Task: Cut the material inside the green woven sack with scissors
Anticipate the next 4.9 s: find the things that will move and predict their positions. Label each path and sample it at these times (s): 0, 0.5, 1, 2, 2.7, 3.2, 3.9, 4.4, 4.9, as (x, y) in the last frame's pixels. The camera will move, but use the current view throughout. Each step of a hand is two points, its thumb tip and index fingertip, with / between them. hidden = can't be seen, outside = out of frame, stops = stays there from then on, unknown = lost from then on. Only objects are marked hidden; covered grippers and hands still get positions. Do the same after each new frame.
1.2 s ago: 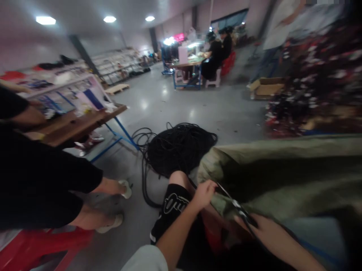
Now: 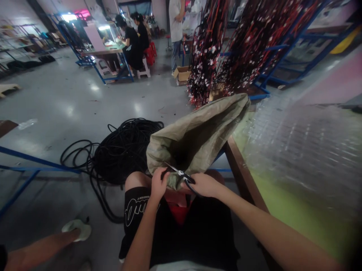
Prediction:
left hand: (168, 172)/(169, 170) (166, 171)/(167, 167) (170, 173)/(170, 170) (169, 172)/(170, 170) (167, 169)/(166, 166) (163, 170)/(167, 175) (166, 172)/(171, 175) (170, 175)/(172, 172) (165, 171)/(171, 177)

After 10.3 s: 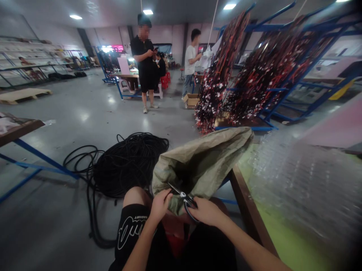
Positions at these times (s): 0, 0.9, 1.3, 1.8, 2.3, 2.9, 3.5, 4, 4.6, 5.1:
left hand: (171, 194)/(173, 190) (170, 194)/(171, 189) (168, 192)/(167, 188) (169, 192)/(166, 191) (170, 193)/(168, 189) (165, 192)/(168, 193) (167, 192)/(166, 199) (170, 195)/(169, 192) (169, 191)/(168, 198) (171, 192)/(168, 191)

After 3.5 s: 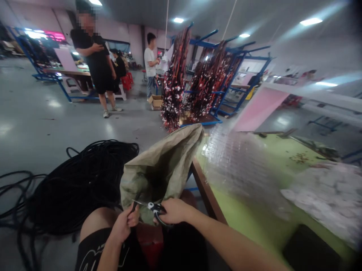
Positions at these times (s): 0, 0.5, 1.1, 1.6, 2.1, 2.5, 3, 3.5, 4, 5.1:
long black cord: (134, 206) (136, 203) (135, 202) (136, 199) (132, 204) (130, 207) (133, 203) (132, 207) (134, 210) (135, 205)
left hand: (135, 202)/(136, 210) (140, 204)/(139, 201) (136, 200)/(138, 208) (139, 201)/(138, 201) (140, 202)/(137, 201) (130, 202)/(134, 210) (138, 202)/(137, 199) (134, 202)/(136, 207) (134, 204)/(138, 214) (138, 202)/(140, 205)

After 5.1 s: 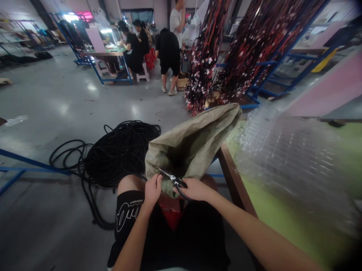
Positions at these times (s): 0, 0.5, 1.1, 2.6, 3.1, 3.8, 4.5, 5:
black-handled scissors: (173, 178) (172, 177) (175, 168) (175, 173) (177, 172) (176, 172) (179, 171) (176, 175)
long black cord: (158, 178) (159, 177) (161, 159) (163, 173) (164, 173) (162, 173) (165, 175) (154, 169)
left hand: (161, 176)/(163, 179) (159, 173)/(162, 179) (162, 162)/(162, 160) (163, 170)/(167, 175) (168, 173)/(167, 171) (168, 172)/(166, 172) (170, 173)/(168, 172) (158, 170)/(158, 170)
right hand: (174, 188)/(182, 192) (175, 188)/(181, 189) (177, 178)/(183, 181) (177, 184)/(186, 188) (178, 182)/(188, 189) (176, 182)/(186, 187) (178, 181)/(184, 183) (178, 186)/(186, 188)

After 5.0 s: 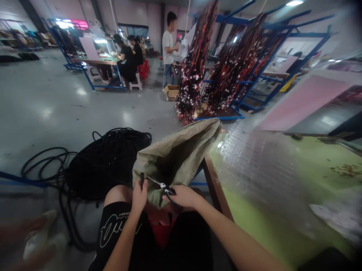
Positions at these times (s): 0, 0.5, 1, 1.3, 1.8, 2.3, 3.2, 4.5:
long black cord: (142, 180) (151, 186) (153, 186) (151, 188) (150, 187) (150, 187) (150, 186) (148, 186)
left hand: (146, 181)/(146, 181) (154, 186)/(156, 181) (155, 186)/(156, 181) (154, 187)/(155, 182) (155, 188)/(154, 182) (155, 187)/(154, 182) (154, 186)/(155, 182) (148, 186)/(152, 188)

